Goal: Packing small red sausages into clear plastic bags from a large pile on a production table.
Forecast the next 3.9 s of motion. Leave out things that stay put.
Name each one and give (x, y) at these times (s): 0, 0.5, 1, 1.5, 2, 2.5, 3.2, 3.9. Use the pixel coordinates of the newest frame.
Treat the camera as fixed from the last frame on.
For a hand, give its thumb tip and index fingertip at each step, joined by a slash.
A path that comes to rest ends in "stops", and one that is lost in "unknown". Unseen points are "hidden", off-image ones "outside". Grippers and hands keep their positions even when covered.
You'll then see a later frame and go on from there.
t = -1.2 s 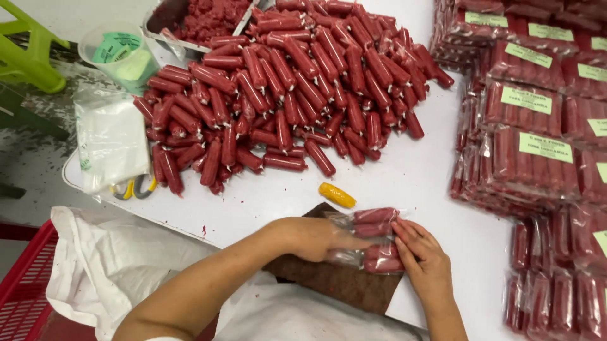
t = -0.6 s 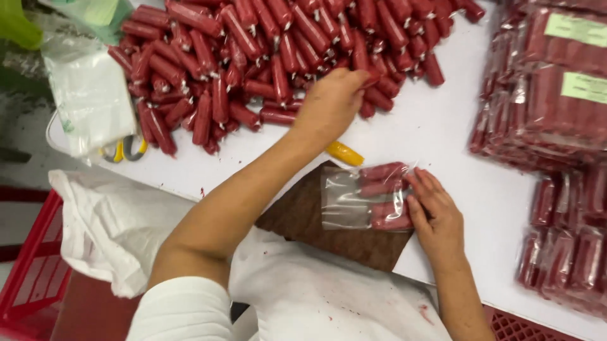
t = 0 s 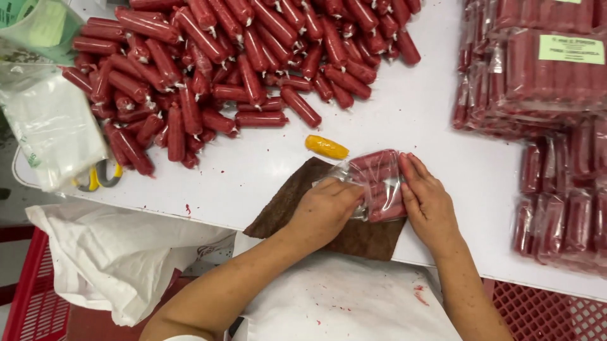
clear plastic bag of sausages: (368, 188) (382, 186) (393, 188) (386, 198) (378, 186) (374, 187) (407, 184) (391, 188)
left hand: (359, 200)/(366, 189) (351, 195)/(347, 197) (339, 196)/(336, 181) (355, 240)/(348, 240) (341, 228)/(335, 227) (332, 220)/(339, 211) (393, 200)/(405, 179) (331, 153)/(341, 138)
right hand: (405, 186)/(403, 157) (422, 162)/(407, 133) (370, 235)/(393, 192) (365, 218)/(368, 190) (362, 191)/(358, 178) (389, 220)/(394, 197) (383, 240)/(372, 230) (355, 223)/(354, 185)

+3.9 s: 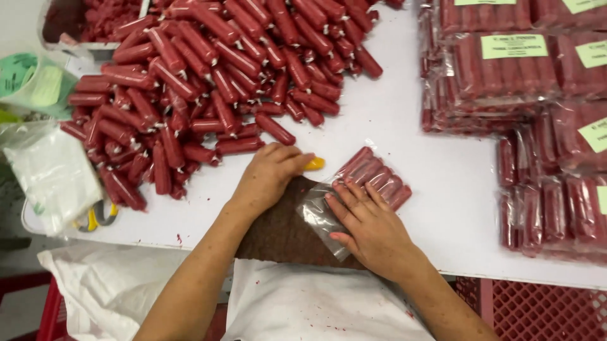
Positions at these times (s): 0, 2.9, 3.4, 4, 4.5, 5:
clear plastic bag of sausages: (358, 197) hidden hidden (356, 203) (374, 203) (385, 199)
small yellow tool: (311, 164) (354, 133) stops
light green paper label: hidden hidden hidden (183, 110) (359, 202) (387, 197)
left hand: (303, 170)/(309, 155) (26, 69)/(32, 74) (36, 74)/(37, 76) (161, 121)/(165, 122) (355, 199)/(344, 201) (362, 187)/(367, 195)

